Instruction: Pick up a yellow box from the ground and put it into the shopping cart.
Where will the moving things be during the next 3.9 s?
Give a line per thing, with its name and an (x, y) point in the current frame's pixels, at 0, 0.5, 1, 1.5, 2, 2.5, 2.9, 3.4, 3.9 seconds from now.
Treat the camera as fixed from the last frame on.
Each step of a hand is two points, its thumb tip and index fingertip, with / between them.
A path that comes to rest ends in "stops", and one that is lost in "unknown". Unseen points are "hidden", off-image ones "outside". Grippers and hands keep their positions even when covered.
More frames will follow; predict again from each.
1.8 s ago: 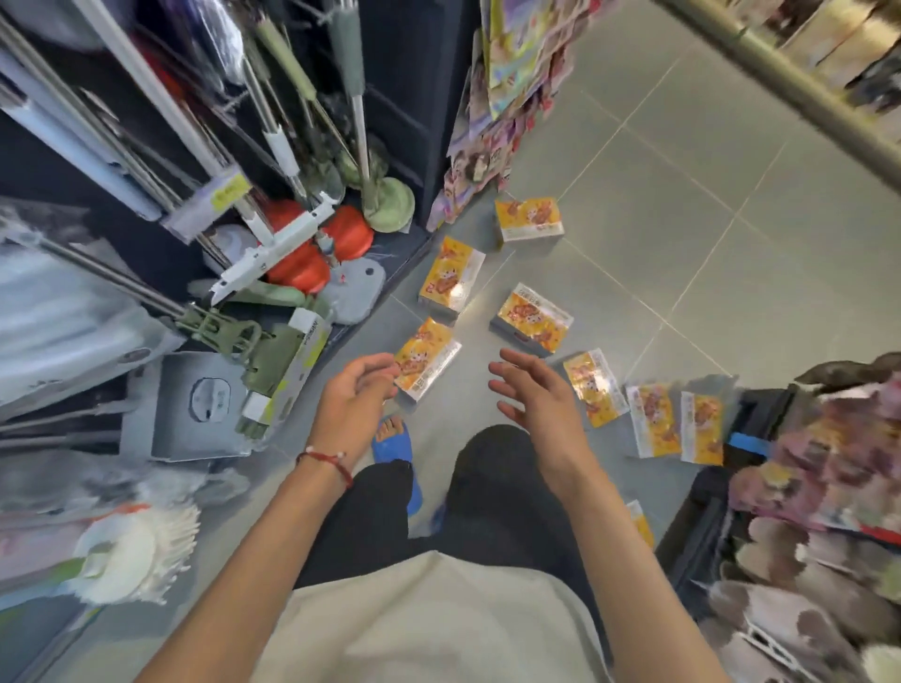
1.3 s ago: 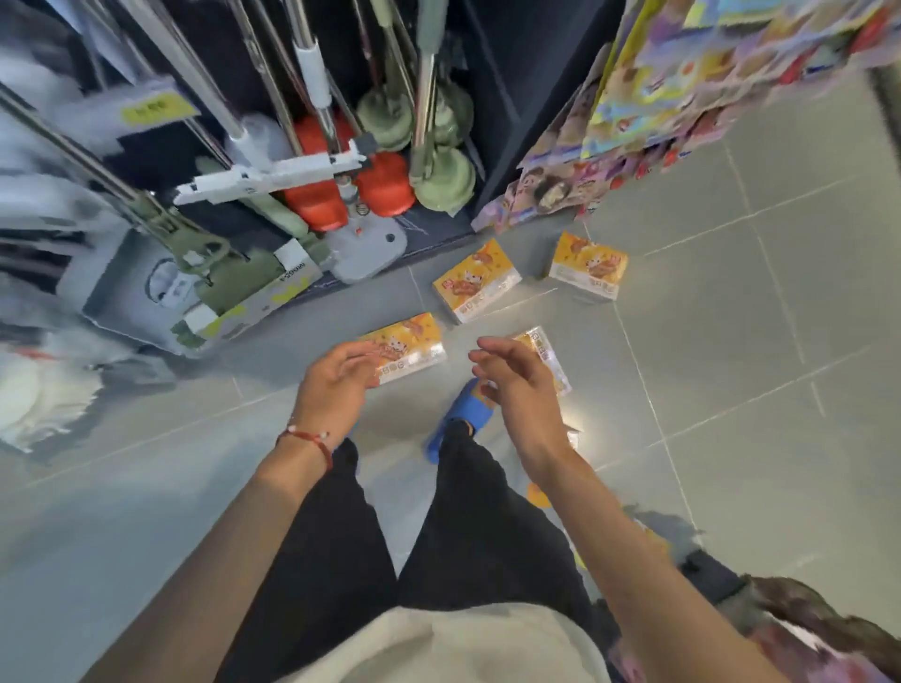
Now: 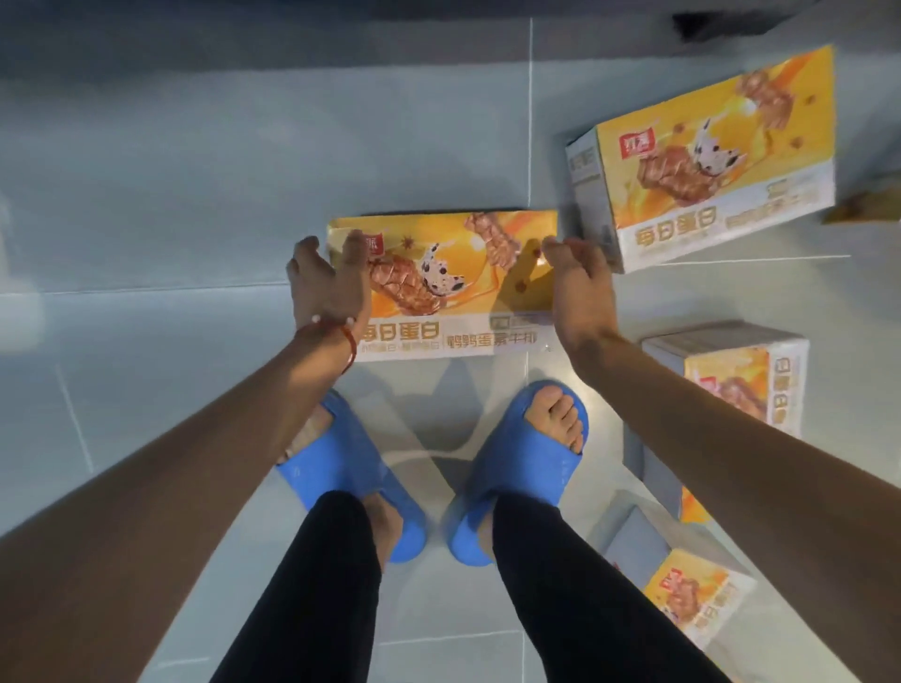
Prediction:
yellow and white snack box: (445, 284) (416, 353) hidden hidden hidden hidden hidden hidden hidden
left hand: (355, 233)/(322, 243) (309, 283)/(301, 307) unknown
right hand: (543, 240)/(550, 246) (491, 274)/(501, 288) unknown

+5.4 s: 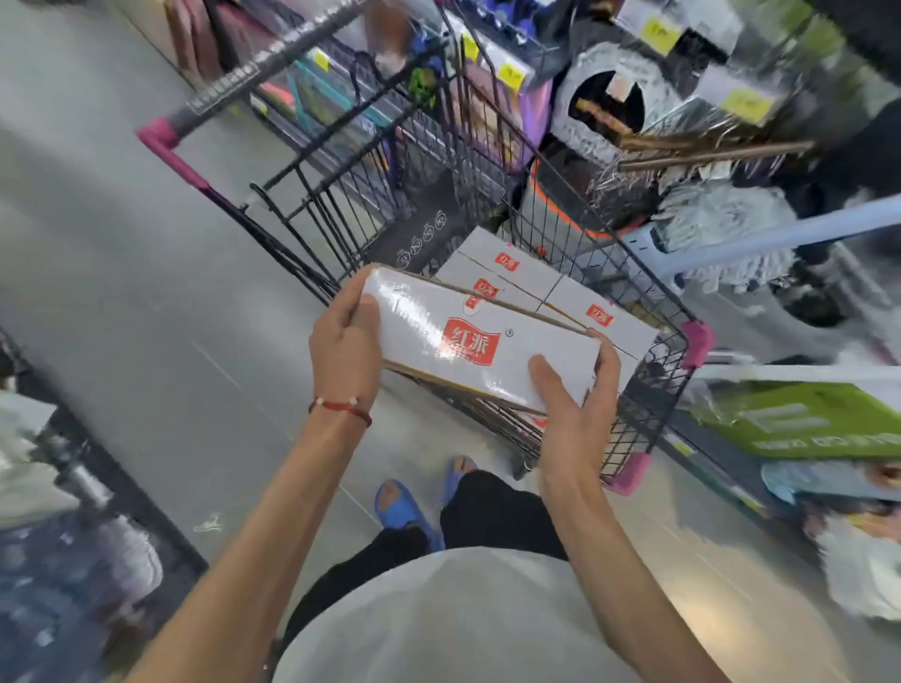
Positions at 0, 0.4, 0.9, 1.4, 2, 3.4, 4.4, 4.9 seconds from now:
yellow and white snack box: (476, 341) (487, 267) (454, 292) (440, 308) (436, 308) (459, 340) hidden hidden
left hand: (366, 301)/(382, 275) (404, 225)/(420, 209) (394, 271)/(406, 270) (389, 289)/(396, 282) (385, 291)/(396, 278) (517, 417)/(538, 394) outside outside
right hand: (536, 356)/(588, 325) (532, 298)/(576, 283) (477, 319)/(524, 315) (464, 341)/(506, 331) (457, 349)/(499, 338) (580, 557)/(604, 541) outside outside

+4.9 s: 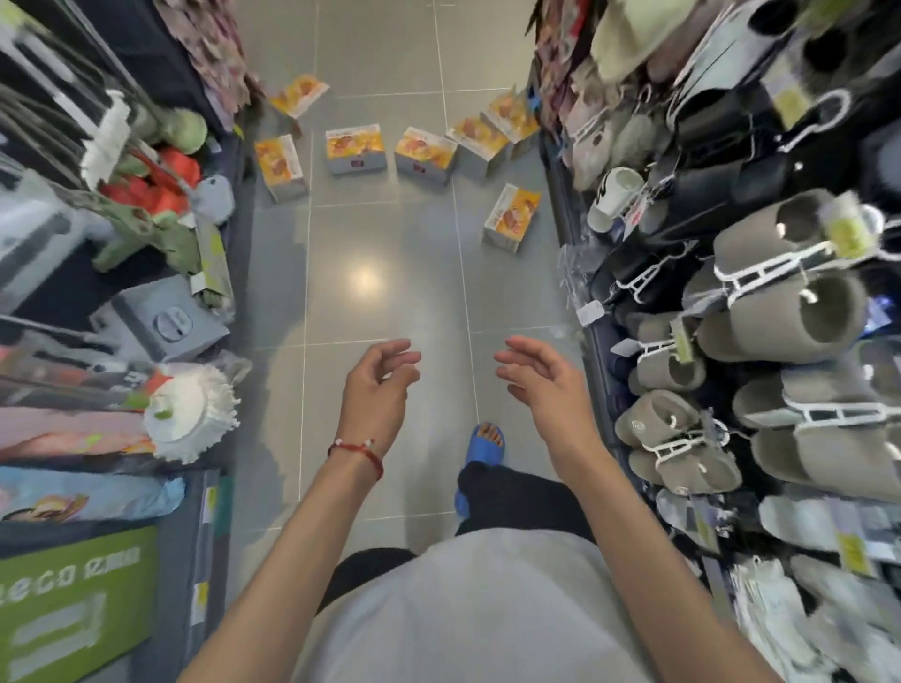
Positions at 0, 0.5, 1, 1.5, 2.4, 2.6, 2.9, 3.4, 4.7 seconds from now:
yellow and white snack box: (511, 217) (511, 217) (511, 217) (511, 217) (511, 217) (511, 217) (511, 217) (511, 217) (500, 161)
left hand: (410, 373)/(412, 347) (429, 169)/(437, 151) (439, 10)/(451, 6) outside (503, 46)/(507, 57) (498, 93)/(501, 104) (499, 148)/(500, 157) (513, 191)/(519, 188) (530, 127)/(518, 139)
right hand: (507, 373)/(504, 344) (521, 170)/(520, 150) (495, 34)/(496, 21) (544, 5)/outside (510, 82)/(517, 81) (496, 127)/(501, 132) (487, 181)/(492, 185) (501, 222)/(501, 231) (517, 177)/(505, 192)

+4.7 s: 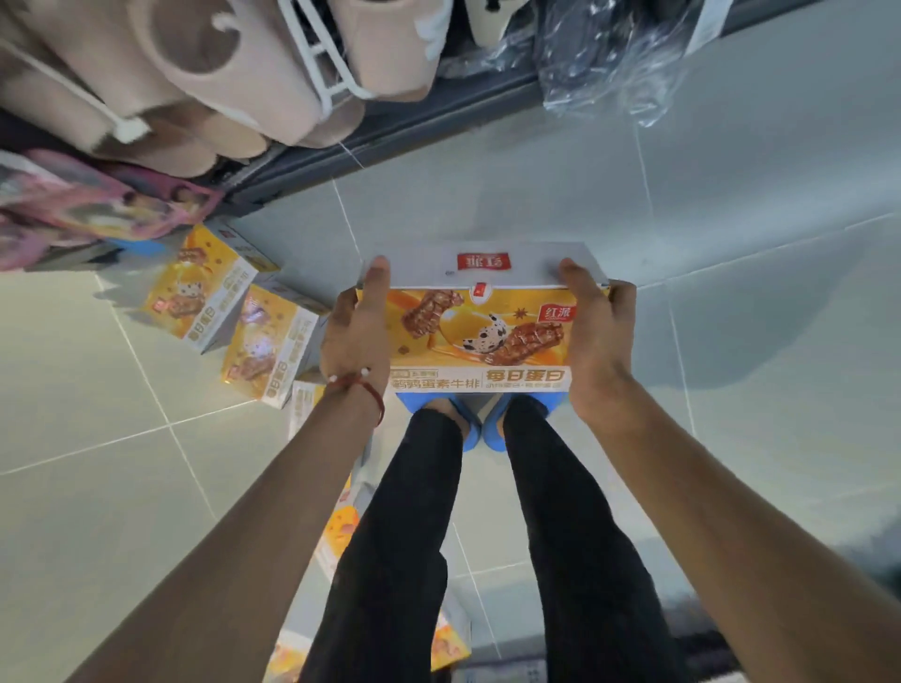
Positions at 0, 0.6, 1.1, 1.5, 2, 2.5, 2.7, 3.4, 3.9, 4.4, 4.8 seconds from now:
right hand: (558, 264)/(577, 286) outside unknown

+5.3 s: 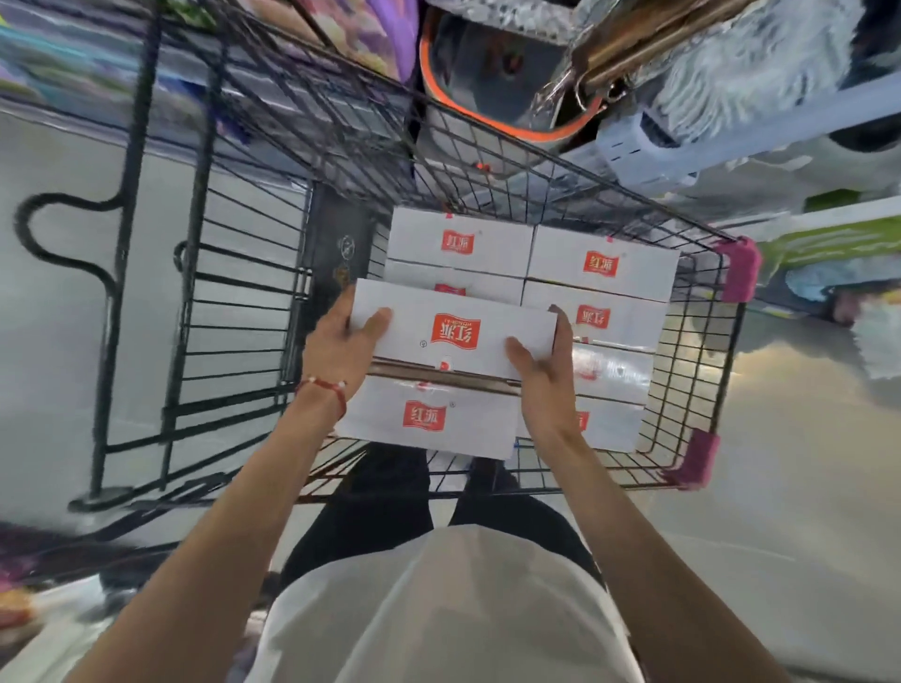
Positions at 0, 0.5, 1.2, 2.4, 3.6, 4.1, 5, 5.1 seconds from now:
yellow and white snack box: (453, 332) (434, 343) (446, 357) outside hidden hidden hidden hidden
left hand: (387, 310)/(373, 288) (380, 326)/(369, 313) (398, 343)/(366, 310) outside outside outside outside outside
right hand: (510, 343)/(550, 308) (490, 351)/(529, 320) (523, 378)/(548, 354) outside outside outside outside outside

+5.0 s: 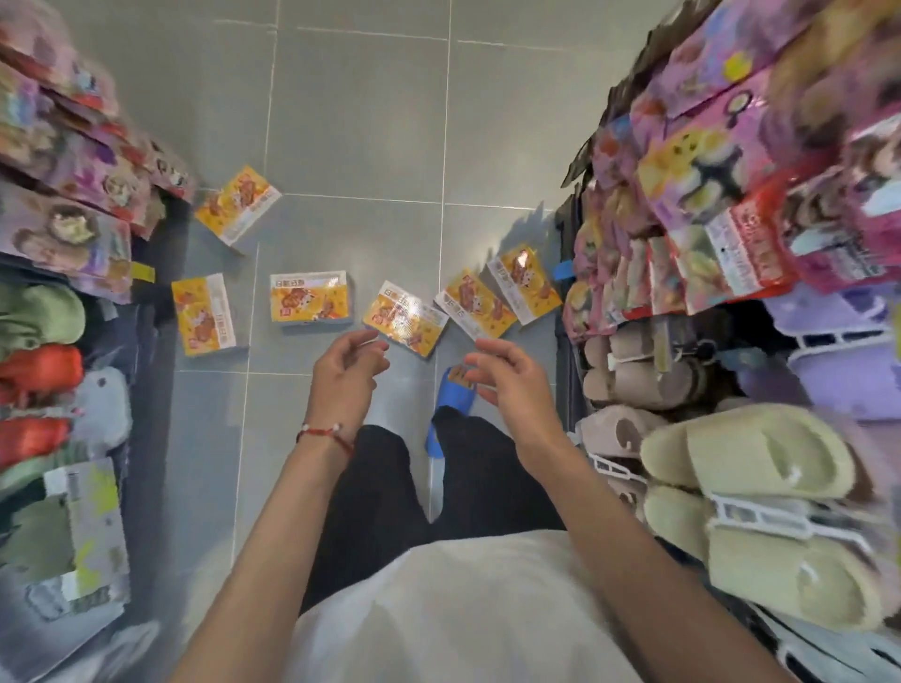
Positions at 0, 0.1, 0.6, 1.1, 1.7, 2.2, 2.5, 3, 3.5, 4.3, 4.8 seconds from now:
yellow and white snack box: (405, 318) (405, 318) (405, 318) (405, 318) (406, 320) (396, 319) (386, 310) (332, 292) (265, 263) (144, 494) outside
left hand: (378, 341)/(379, 330) (383, 310)/(383, 300) (385, 287)/(389, 287) (377, 303)/(377, 306) (396, 283)/(387, 291) (375, 277)/(370, 286) (351, 258)/(347, 273) (278, 243)/(273, 256) (179, 251)/(175, 248) (56, 597)/(37, 594) outside
right hand: (476, 354)/(473, 342) (473, 330)/(471, 318) (454, 301)/(448, 295) (424, 316)/(421, 321) (431, 302)/(439, 319) (428, 294)/(436, 310) (421, 280)/(435, 296) (361, 261)/(395, 261) (293, 237)/(330, 219) (175, 417)/(128, 372) outside

